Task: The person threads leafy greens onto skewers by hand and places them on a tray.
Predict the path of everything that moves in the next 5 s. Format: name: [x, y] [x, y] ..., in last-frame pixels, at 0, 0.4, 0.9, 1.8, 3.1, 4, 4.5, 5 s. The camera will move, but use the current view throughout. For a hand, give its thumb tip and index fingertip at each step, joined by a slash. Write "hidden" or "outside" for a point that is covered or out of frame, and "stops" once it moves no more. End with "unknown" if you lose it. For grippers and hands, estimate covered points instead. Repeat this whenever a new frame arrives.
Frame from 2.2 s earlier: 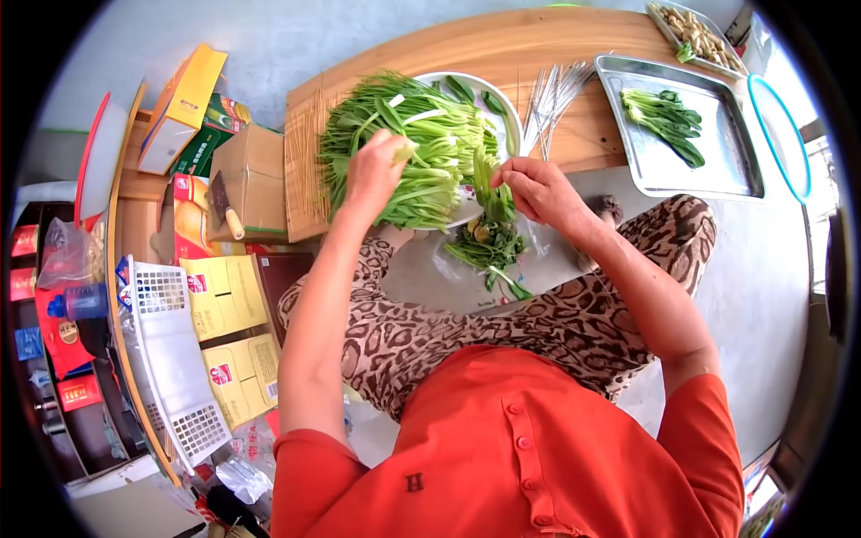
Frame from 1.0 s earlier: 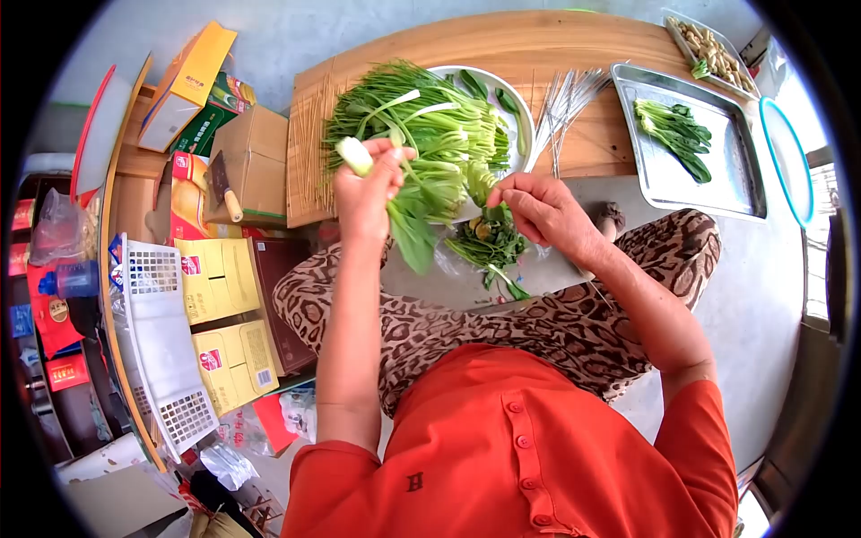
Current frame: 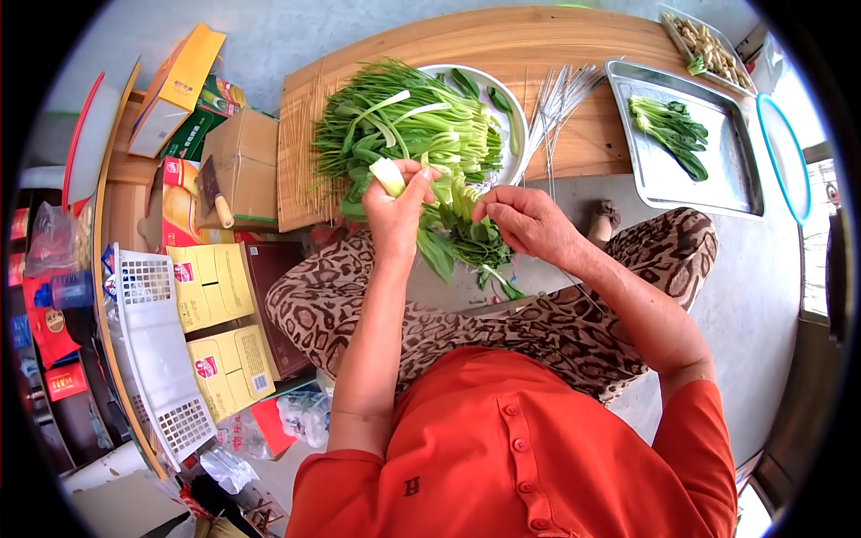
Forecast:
metal skewer threaded with leafy greens: [465, 204] [464, 205] [471, 206] [491, 185] [464, 208] [482, 182] [486, 179] [486, 175]
bunch of bok choy leaves: [420, 218] [421, 219] [434, 223] [452, 247] [442, 232] [454, 203] [477, 211] [474, 222]
left hand: [426, 172]/[421, 170] [429, 171]/[422, 168] [446, 182]/[444, 179] [472, 210]/[482, 201] [424, 175]/[433, 168] [471, 199]/[458, 183] [499, 207]/[485, 201] [493, 210]/[501, 212]
right hand: [493, 209]/[483, 224] [493, 210]/[484, 225] [493, 204]/[483, 217] [497, 198]/[501, 198] [487, 213]/[478, 228] [493, 195]/[490, 206] [490, 201]/[496, 203] [493, 196]/[496, 200]

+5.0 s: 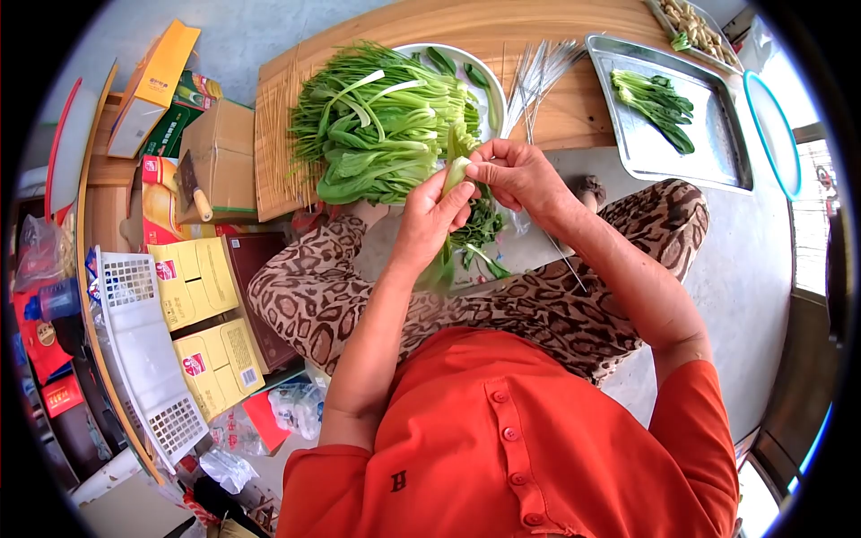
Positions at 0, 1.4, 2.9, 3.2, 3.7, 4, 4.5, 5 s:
metal skewer threaded with leafy greens: [461, 145] [462, 157] [435, 181] [436, 182] [452, 168] [439, 183] stops
bunch of bok choy leaves: [451, 195] [446, 217] [404, 168] [407, 171] [401, 197] [407, 197] [419, 186] [420, 186]
left hand: [470, 181]/[479, 183] [458, 183]/[456, 176] [400, 157]/[393, 158] [401, 158]/[395, 158] [382, 154]/[409, 155] [371, 156]/[399, 148] [384, 154]/[412, 144] [395, 155]/[423, 146]
right hand: [469, 166]/[473, 171] [468, 172]/[474, 175] [462, 191]/[453, 203] [463, 192]/[454, 204] [474, 173]/[466, 186] [463, 191]/[455, 205] stops

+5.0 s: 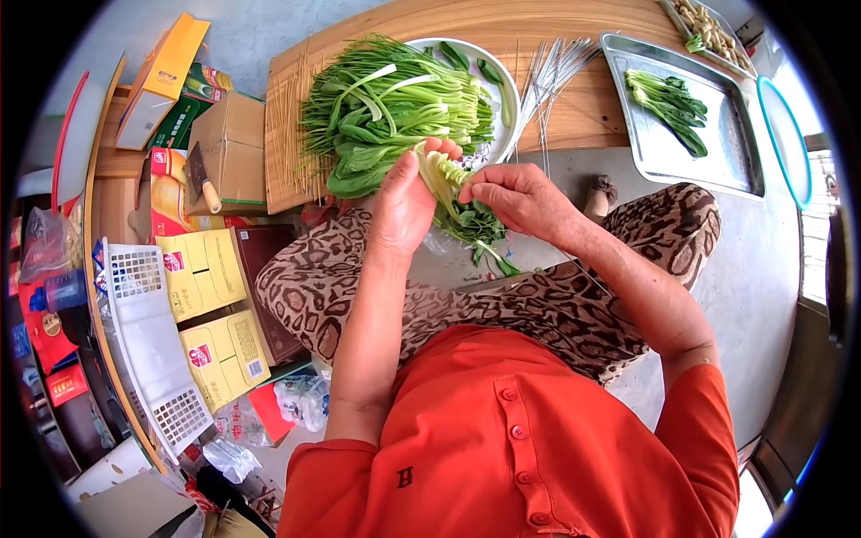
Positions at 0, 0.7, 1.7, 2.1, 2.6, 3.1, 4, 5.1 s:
metal skewer threaded with leafy greens: [451, 184] [453, 190] [484, 176] [491, 162] [494, 155] [493, 157] [498, 159] [500, 155]
bunch of long-stemmed bok choy leaves: hidden hidden [375, 103] [375, 103] [375, 103] [367, 109] [384, 125] [410, 74]
left hand: [406, 150]/[435, 143] [430, 167]/[448, 150] [390, 142]/[398, 141] [378, 115]/[388, 109] [371, 83]/[372, 72] [357, 109]/[367, 94] [371, 127]/[379, 116] [418, 72]/[407, 67]
right hand: [476, 190]/[468, 204] [485, 182]/[478, 201] [506, 173]/[503, 192] [512, 161]/[510, 180] [516, 159]/[512, 175] [514, 160]/[512, 176] [519, 159]/[517, 175] [521, 153]/[518, 171]

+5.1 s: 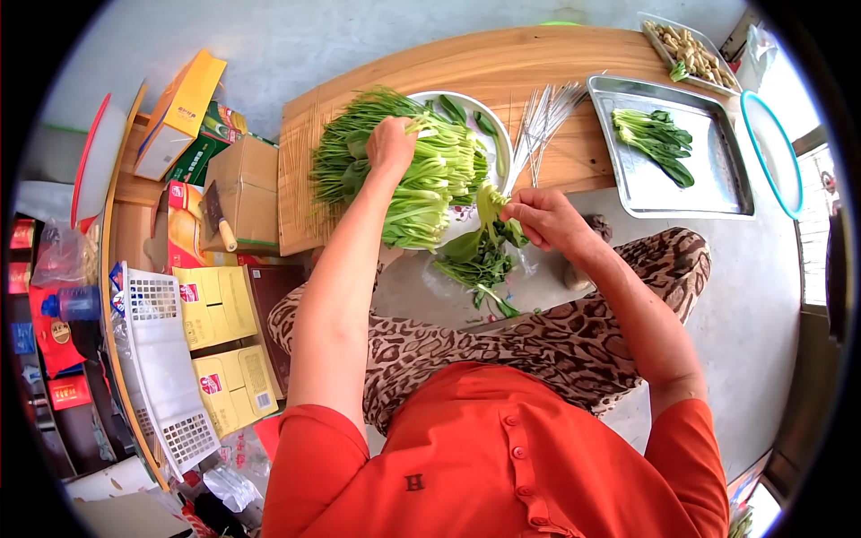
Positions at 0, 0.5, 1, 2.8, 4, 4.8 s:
metal skewer threaded with leafy greens: [491, 208] [489, 208] [425, 243] hidden hidden [445, 246]
bunch of long-stemmed bok choy leaves: [412, 130] [360, 135] [336, 285] [403, 243] [401, 260] [412, 245]
left hand: [419, 127]/[409, 123] [373, 133]/[366, 127] [327, 241]/[320, 234] [394, 217]/[389, 216] [410, 235]/[411, 231] [401, 222]/[398, 220]
right hand: [509, 206]/[508, 223] [508, 208]/[507, 223] [457, 245]/[456, 268] unknown

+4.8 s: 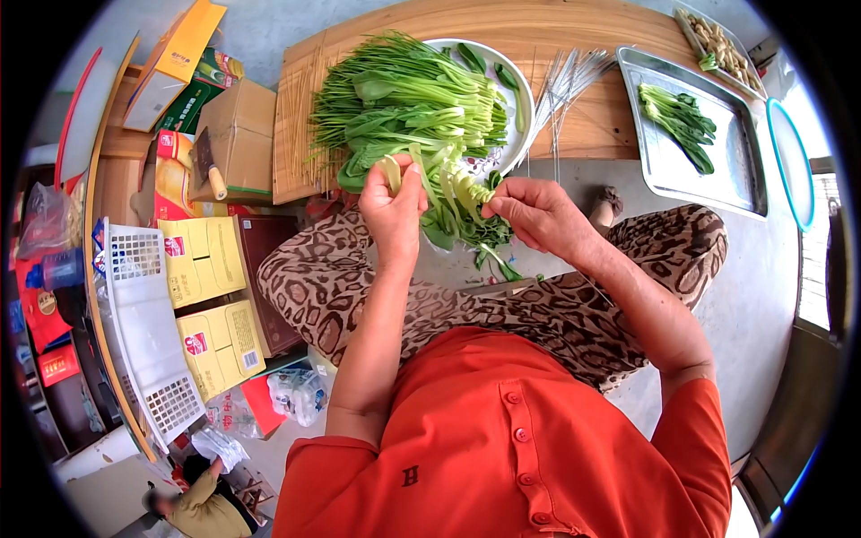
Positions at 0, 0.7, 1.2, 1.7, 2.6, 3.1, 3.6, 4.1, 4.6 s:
right hand: [496, 204]/[491, 222] [495, 200]/[491, 220] [494, 201]/[491, 221] [502, 186]/[498, 204] [491, 195]/[488, 214] [492, 198]/[488, 217] [497, 190]/[492, 208] [488, 208]/[483, 225] [490, 208]/[486, 224]

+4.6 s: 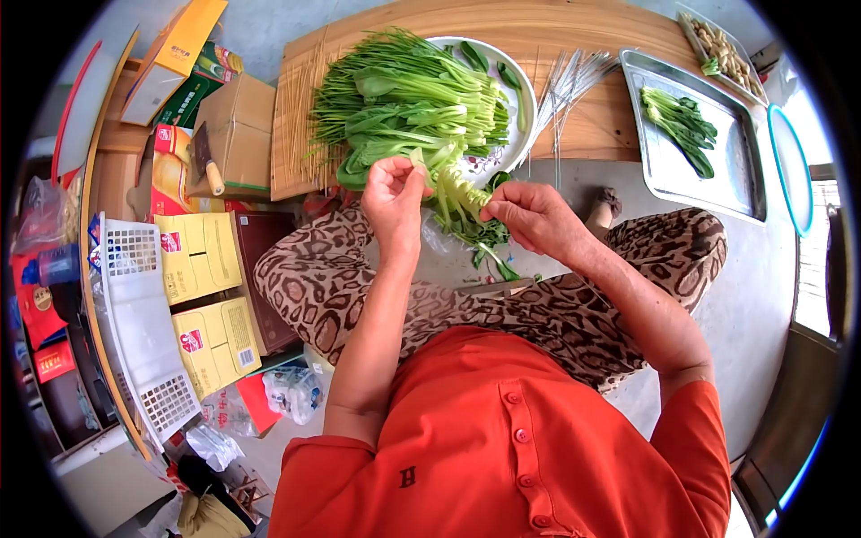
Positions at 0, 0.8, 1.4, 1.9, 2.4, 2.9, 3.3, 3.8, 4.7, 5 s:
metal skewer threaded with leafy greens: [463, 196] [485, 209] [493, 193] [482, 191] [484, 188] [482, 188] [481, 189] [482, 190] [459, 189] [424, 195]
small bok choy stalk: hidden [411, 167] [375, 132] [423, 187] [433, 187] [432, 184] [434, 183] [438, 176] [417, 165] [372, 176]
left hand: [420, 166]/[410, 163] [427, 161]/[425, 153] [383, 137]/[379, 120] [419, 152]/[434, 141] [445, 158]/[439, 143] [434, 150]/[433, 142] [437, 152]/[432, 143] [437, 159]/[427, 150] [455, 182]/[472, 145] [408, 176]/[429, 137]
right hand: [493, 208]/[488, 224] [522, 219]/[518, 236] [528, 199]/[523, 219] [520, 199]/[513, 218] [521, 198]/[514, 216] [519, 197]/[514, 216] [521, 198]/[513, 218] [520, 199]/[512, 218] [528, 199]/[516, 225] [524, 202]/[509, 218]

